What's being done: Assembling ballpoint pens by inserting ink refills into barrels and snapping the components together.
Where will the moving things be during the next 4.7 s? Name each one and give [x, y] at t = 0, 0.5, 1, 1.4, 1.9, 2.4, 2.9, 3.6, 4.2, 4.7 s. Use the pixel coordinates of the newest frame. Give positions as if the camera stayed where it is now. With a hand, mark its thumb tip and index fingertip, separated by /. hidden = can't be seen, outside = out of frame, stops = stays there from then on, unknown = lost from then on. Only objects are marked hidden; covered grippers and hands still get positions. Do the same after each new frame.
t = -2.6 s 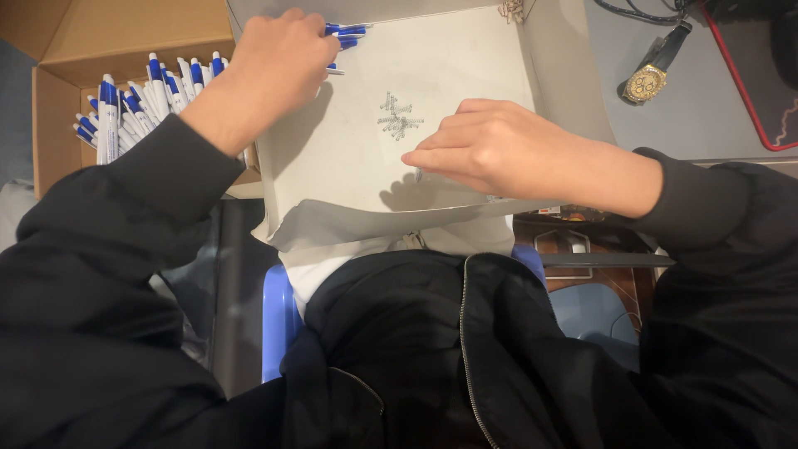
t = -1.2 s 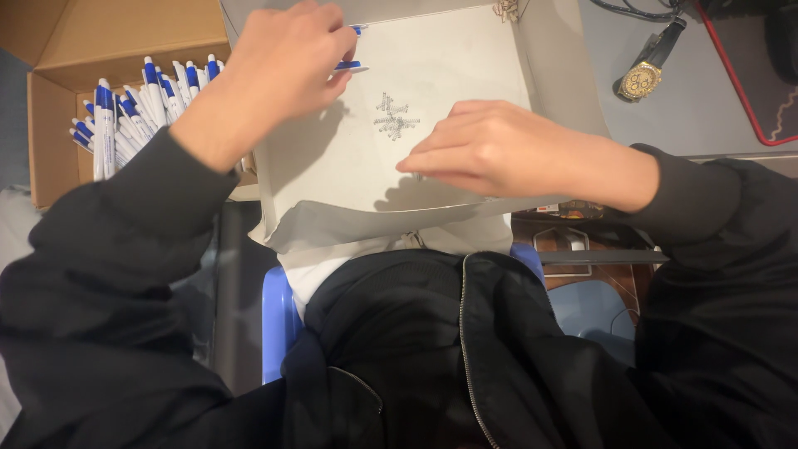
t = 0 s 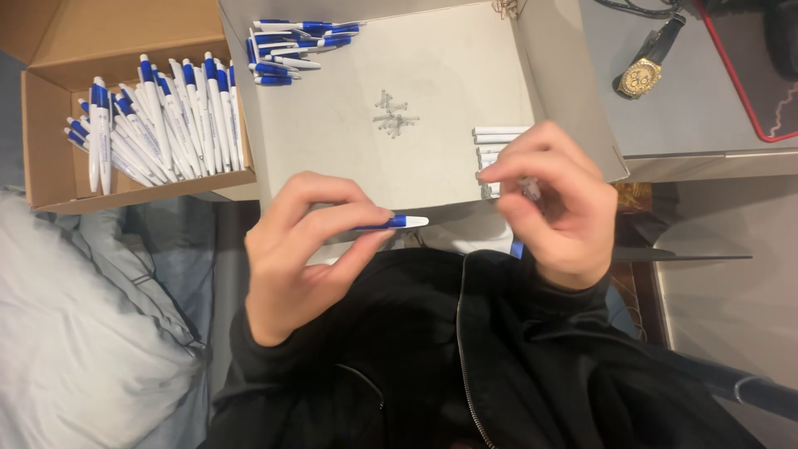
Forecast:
blue and white pen top with refill: [389, 222] [429, 219] [435, 208] [437, 207] [435, 206] [438, 206] [432, 206] [424, 209] [423, 208] [421, 204]
white pen barrel: [529, 188] [507, 198] [488, 207] [487, 207] [484, 207] [484, 203] [481, 200] [488, 198] [482, 203] [480, 203]
left hand: [392, 219]/[383, 213] [419, 220]/[429, 213] [422, 207]/[432, 203] [426, 207]/[436, 204] [425, 207]/[435, 200] [429, 211]/[440, 204] [429, 211]/[436, 201] [431, 211]/[435, 198] stops
right hand: [504, 185]/[484, 176] [457, 207]/[439, 193] [455, 207]/[448, 196] [453, 208]/[446, 201] [447, 218]/[451, 193] [447, 216]/[452, 194] [443, 219]/[449, 186] [463, 193]/[460, 192] [462, 195]/[459, 201] [455, 201]/[456, 201]

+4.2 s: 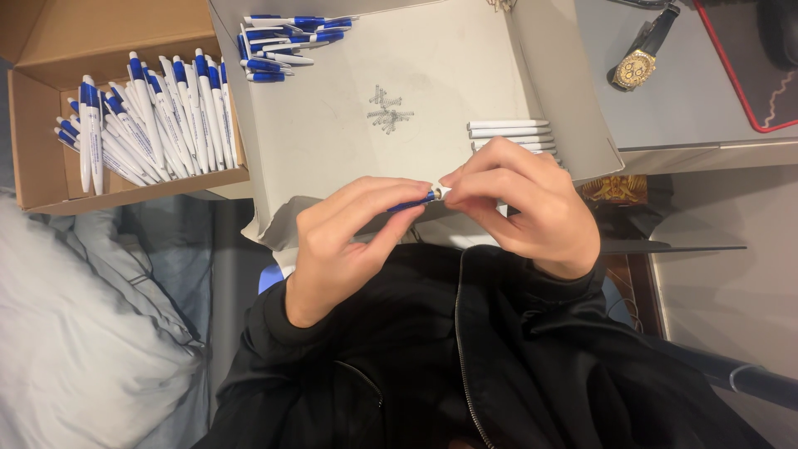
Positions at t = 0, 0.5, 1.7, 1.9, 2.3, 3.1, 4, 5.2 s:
blue and white pen top with refill: [414, 202] [412, 198] [418, 202] [417, 205] [403, 203] [372, 199] [386, 225] [366, 209]
white pen barrel: [474, 196] [472, 196] [470, 198] [467, 201] [458, 198] [443, 192] [450, 208] [443, 198]
left hand: [422, 203]/[424, 194] [419, 201]/[423, 190] [420, 210]/[425, 192] [417, 212]/[427, 193] [420, 218]/[427, 210] [391, 201]/[393, 188] [414, 232]/[430, 203] [398, 207]/[403, 195]
right hand: [454, 189]/[450, 194] [447, 194]/[447, 194] [440, 199]/[440, 184] [439, 205]/[436, 189] [439, 213]/[433, 196] [475, 196]/[460, 179] [484, 197]/[462, 189] [461, 209]/[445, 185]

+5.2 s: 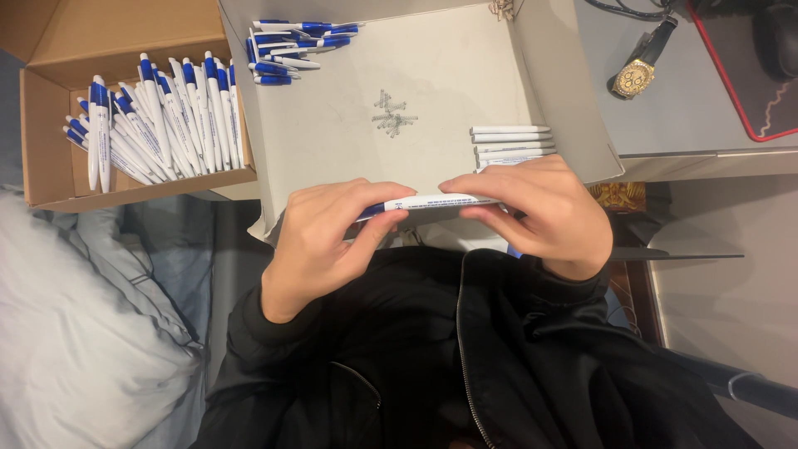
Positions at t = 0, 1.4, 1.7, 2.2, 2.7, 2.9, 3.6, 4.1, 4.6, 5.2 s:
blue and white pen top with refill: [372, 211] [386, 231] [393, 230] [368, 215] [373, 221] [375, 221] [375, 224] [378, 229] [386, 234] hidden
white pen barrel: [446, 201] [455, 218] [455, 217] [451, 197] [451, 208] [453, 210] [453, 212] [456, 220] [456, 228] [458, 231]
left hand: [403, 209]/[408, 197] [415, 234]/[430, 208] [418, 231]/[431, 209] [405, 215]/[404, 197] [412, 225]/[404, 206] [412, 228]/[410, 207] [415, 230]/[416, 206] [417, 237]/[422, 211] [418, 238]/[428, 214] [405, 229]/[430, 220]
right hand: [464, 212]/[449, 188] [478, 222]/[485, 223] [484, 209]/[495, 227] [471, 202]/[469, 177] [480, 206]/[468, 194] [480, 216]/[467, 200] [485, 212]/[474, 214] [488, 221]/[496, 226] [494, 228]/[522, 233] [496, 223]/[499, 237]

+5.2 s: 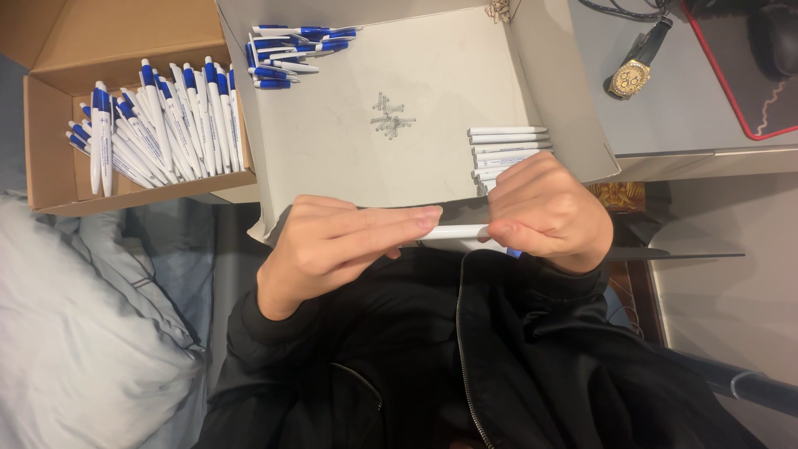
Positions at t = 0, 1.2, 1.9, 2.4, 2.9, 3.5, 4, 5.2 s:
blue and white pen top with refill: hidden [376, 231] [380, 221] [382, 213] [380, 203] [379, 196] [380, 198] [393, 210]
white pen barrel: [455, 232] [453, 218] [454, 223] [465, 207] [460, 197] [459, 194] [465, 194] [482, 201]
left hand: [402, 230]/[427, 222] [415, 239]/[420, 210] [401, 225]/[423, 206] [395, 226]/[398, 187] [372, 203]/[384, 185] [375, 201]/[381, 188] [377, 197]/[385, 187] [390, 221]/[386, 198]
right hand: [492, 224]/[496, 238] [485, 219]/[472, 217] [491, 225]/[488, 226] [487, 215]/[473, 198] [488, 187]/[477, 179] [483, 191]/[477, 175] [491, 201]/[479, 180] [520, 214]/[503, 202]

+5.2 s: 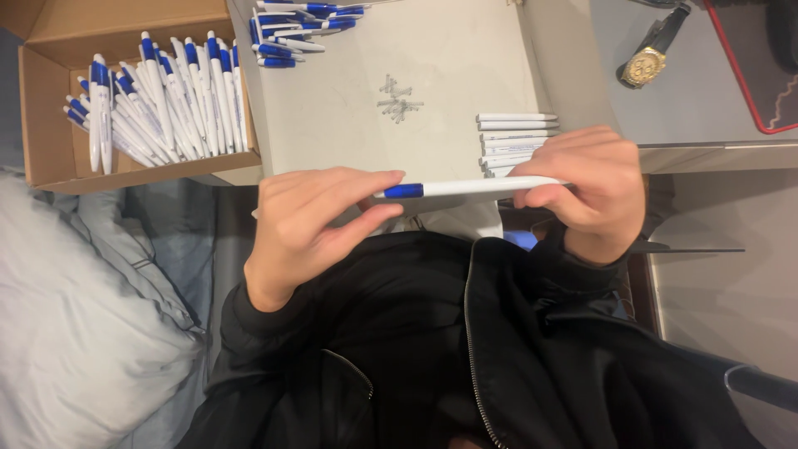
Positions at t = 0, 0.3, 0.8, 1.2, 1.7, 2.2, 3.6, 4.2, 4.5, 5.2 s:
blue and white pen top with refill: [401, 191] [397, 193] [395, 189] [395, 186] [397, 190] [398, 194] [393, 185] [362, 176] [275, 155] [63, 87]
white pen barrel: [493, 185] [481, 183] [473, 178] [474, 177] [479, 185] [479, 189] [475, 180] [449, 173] [379, 155] [147, 155]
left hand: [398, 203]/[395, 178] [386, 195]/[388, 183] [390, 191]/[390, 180] [394, 192]/[390, 182] [400, 196]/[391, 183] [399, 199]/[390, 190] [388, 192]/[387, 183] [358, 181]/[344, 169] [278, 155]/[245, 141] [58, 95]/[36, 62]
right hand: [533, 199]/[513, 187] [506, 191]/[495, 166] [505, 162]/[497, 160] [511, 150]/[497, 158] [507, 193]/[497, 172] [518, 199]/[523, 189] [510, 172]/[498, 163] [491, 170]/[483, 157] [497, 157]/[483, 155] [492, 164]/[477, 163]

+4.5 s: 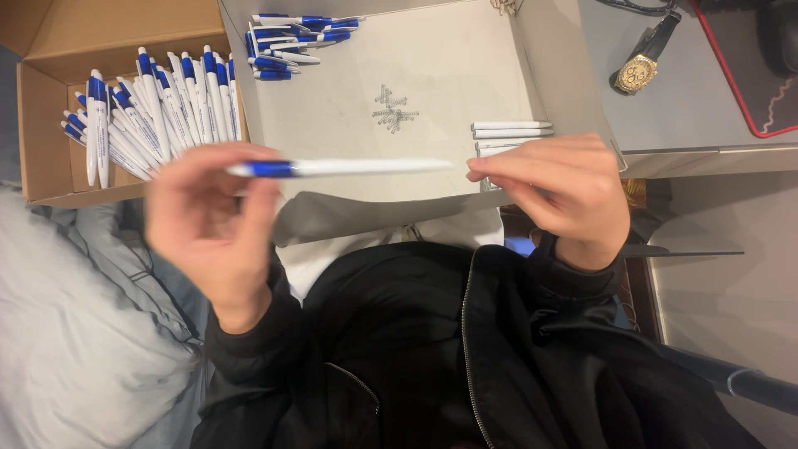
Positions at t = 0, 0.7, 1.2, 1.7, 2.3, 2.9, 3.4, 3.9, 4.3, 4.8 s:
blue and white pen top with refill: [268, 168] [60, 105] [22, 76] [20, 42] [122, 56] [132, 78] [121, 81] stops
white pen barrel: [372, 166] [144, 170] [116, 137] [76, 104] [116, 109] [135, 122] [151, 126] stops
left hand: [272, 167]/[239, 155] [56, 112]/[34, 81] [55, 99]/[4, 82] [85, 107]/[20, 54] [114, 97]/[114, 86] [132, 114]/[118, 100] [113, 114]/[119, 72] [290, 126]/[305, 110] [336, 139]/[350, 130] [346, 208]/[342, 188]
right hand: [490, 165]/[476, 163] [486, 172]/[471, 171] [485, 174]/[470, 171] [485, 175]/[470, 172] [486, 174]/[472, 173] [485, 176]/[469, 174] [493, 176]/[478, 172] [515, 145]/[503, 142] [506, 117]/[505, 120] [509, 123]/[502, 122]

